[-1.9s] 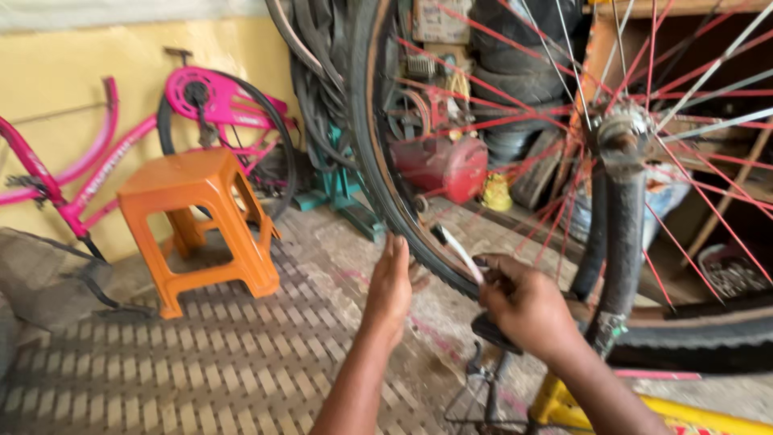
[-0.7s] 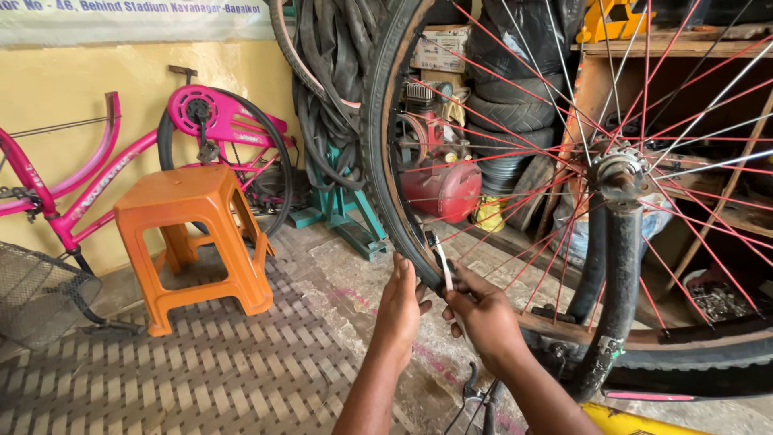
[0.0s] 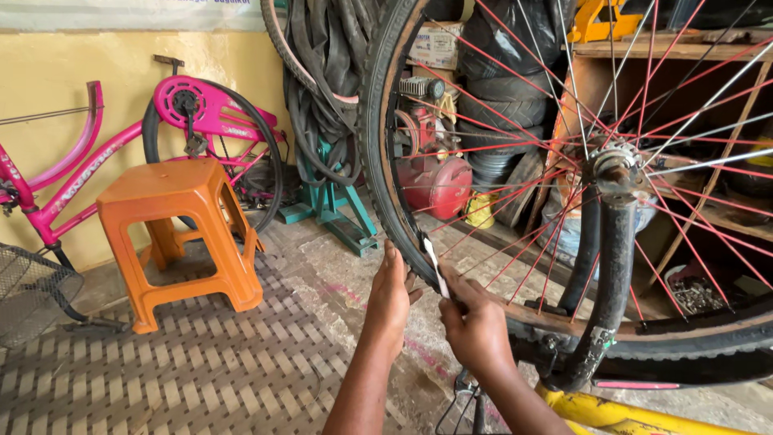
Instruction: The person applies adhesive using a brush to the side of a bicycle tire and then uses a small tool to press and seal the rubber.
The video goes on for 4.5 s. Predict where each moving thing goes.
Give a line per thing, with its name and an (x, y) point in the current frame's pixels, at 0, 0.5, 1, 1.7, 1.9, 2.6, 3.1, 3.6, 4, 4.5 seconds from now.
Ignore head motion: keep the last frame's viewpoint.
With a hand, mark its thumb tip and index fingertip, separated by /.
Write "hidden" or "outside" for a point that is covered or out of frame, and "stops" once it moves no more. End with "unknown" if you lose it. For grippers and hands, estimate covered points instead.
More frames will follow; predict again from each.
white toothbrush: (440, 278) (444, 283) (453, 285) (442, 280) (436, 263) (436, 270) (446, 283) (452, 273) (462, 291) (443, 266)
left hand: (392, 249)/(391, 243) (392, 248)/(393, 245) (394, 250)/(390, 242) (399, 254)/(403, 246) (399, 253)/(403, 244) (396, 250)/(417, 251) (396, 253)/(401, 255) (403, 251)/(395, 244) (397, 249)/(392, 240) (406, 252)/(390, 241)
right hand: (447, 304)/(445, 264) (447, 308)/(447, 267) (458, 310)/(460, 274) (449, 305)/(448, 268) (440, 277)/(441, 245) (436, 295)/(441, 258) (452, 305)/(452, 267) (454, 293)/(449, 265) (468, 313)/(464, 276) (453, 292)/(449, 260)

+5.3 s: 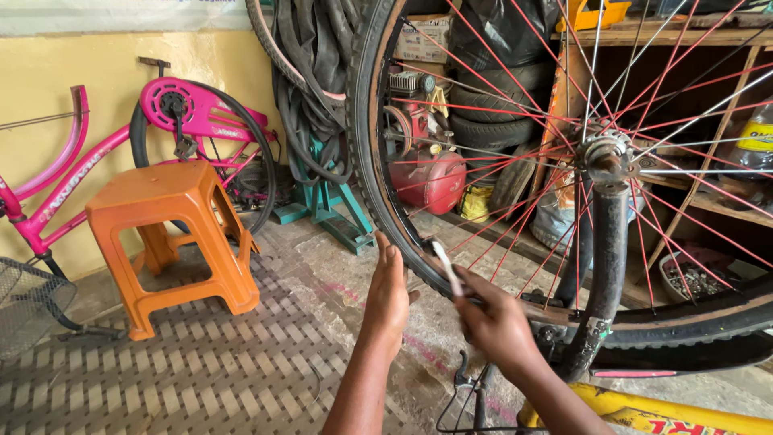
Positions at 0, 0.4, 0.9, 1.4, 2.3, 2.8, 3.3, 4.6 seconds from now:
white toothbrush: (452, 278) (446, 271) (444, 273) (449, 272) (448, 277) (440, 269) (434, 258) (447, 274)
left hand: (393, 243)/(376, 228) (400, 247)/(382, 230) (390, 246)/(375, 232) (390, 245)/(375, 229) (388, 244)/(380, 232) (390, 249)/(384, 239) (388, 245)/(392, 239) (393, 250)/(383, 239)
right hand: (458, 305)/(456, 267) (449, 290)/(438, 278) (451, 294)/(447, 261) (466, 299)/(452, 270) (456, 303)/(453, 267) (449, 292)/(444, 259) (443, 279)/(433, 250) (455, 294)/(449, 263)

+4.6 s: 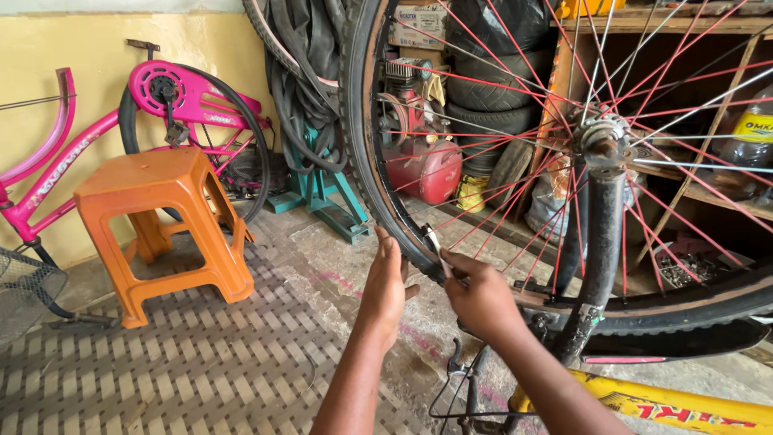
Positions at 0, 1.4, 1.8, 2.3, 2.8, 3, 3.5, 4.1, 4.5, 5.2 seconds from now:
white toothbrush: (443, 262) (445, 265) (433, 265) (460, 274) (437, 256) (446, 268) (455, 279) (434, 301) (352, 390) outside
left hand: (389, 238)/(380, 228) (387, 237)/(389, 239) (387, 241)/(396, 235) (389, 239)/(392, 233) (384, 233)/(373, 223) (380, 230)/(381, 223) (381, 229)/(370, 219) (368, 232)/(356, 216) (317, 309)/(293, 296) (327, 385)/(303, 356)
right hand: (452, 282)/(446, 251) (451, 287)/(449, 252) (441, 287)/(434, 255) (464, 295)/(461, 274) (443, 276)/(435, 244) (451, 283)/(445, 257) (475, 304)/(454, 272) (444, 327)/(437, 289) (378, 392)/(367, 383) outside

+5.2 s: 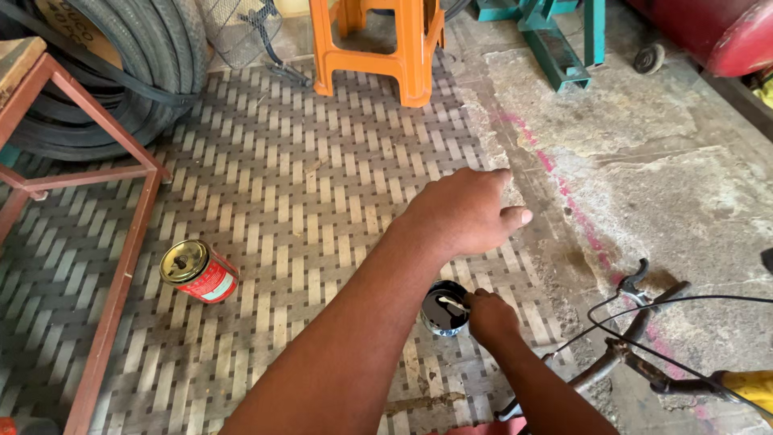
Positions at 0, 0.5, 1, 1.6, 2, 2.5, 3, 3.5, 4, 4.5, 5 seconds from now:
white toothbrush: (458, 304) (461, 293) (473, 273) outside outside outside outside outside outside outside outside
left hand: (531, 217)/(505, 175) (558, 198)/(526, 145) (532, 159)/(517, 106) (656, 124)/(628, 123) outside/(739, 125) outside (738, 12)/(711, 64) (749, 14)/(729, 60) (753, 12)/(734, 57) (744, 18)/(738, 68) outside
right hand: (478, 309)/(467, 303) (478, 296)/(468, 293) (491, 287)/(488, 277) outside outside outside outside outside outside outside outside

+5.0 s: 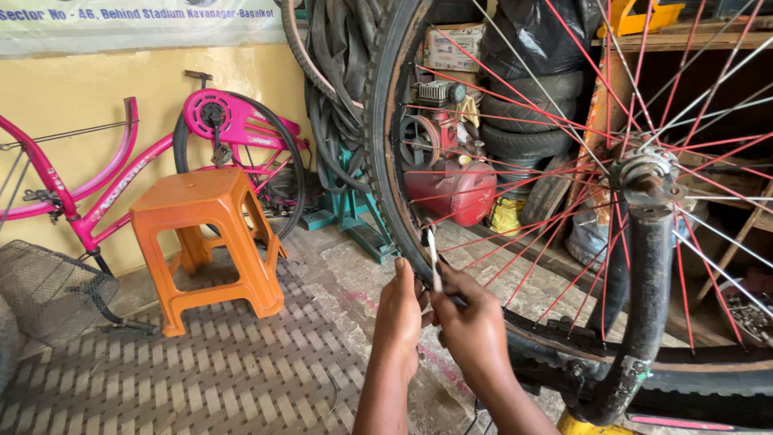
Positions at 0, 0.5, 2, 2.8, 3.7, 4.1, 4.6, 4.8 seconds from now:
white toothbrush: (435, 272) (445, 285) (428, 253) (434, 269) (443, 279) (441, 257) (450, 275) (429, 265)
left hand: (399, 262)/(429, 273) (406, 269)/(435, 287) (402, 269)/(436, 283) (400, 268)/(436, 283) (402, 266)/(432, 274) (395, 265)/(420, 272) (385, 263)/(400, 262) (390, 264)/(417, 265)
right hand: (436, 299)/(437, 272) (445, 307)/(445, 282) (430, 277)/(428, 255) (437, 290)/(436, 258) (450, 302)/(447, 273) (451, 284)/(449, 250) (452, 300)/(451, 269) (428, 287)/(429, 257)

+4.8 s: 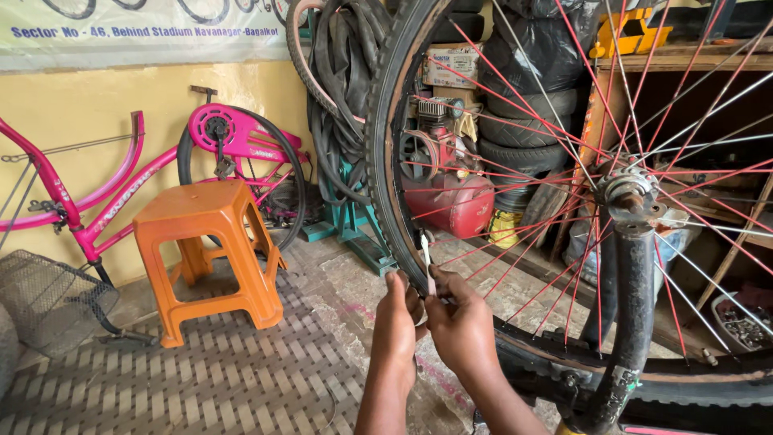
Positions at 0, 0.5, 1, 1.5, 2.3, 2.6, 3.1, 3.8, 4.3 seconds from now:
white toothbrush: (430, 277) (435, 266) (396, 353) outside outside (393, 412) (479, 283) (448, 271) (458, 286)
bicycle wheel with red spokes: (627, 190) (634, 191) (543, 183) (543, 183) (543, 183) (543, 183) (631, 179) (651, 181) (650, 186)
left hand: (392, 275)/(418, 276) (387, 270)/(403, 265) (347, 283)/(361, 290) (346, 392)/(319, 374) (349, 378)/(327, 354) (354, 305)/(352, 313) (407, 267)/(410, 263) (400, 254)/(413, 263) (396, 254)/(402, 264)
right hand: (429, 298)/(430, 269) (439, 288)/(440, 261) (411, 377)/(412, 348) outside outside outside/(408, 424) (485, 305)/(481, 301) (452, 296)/(454, 264) (461, 308)/(462, 279)

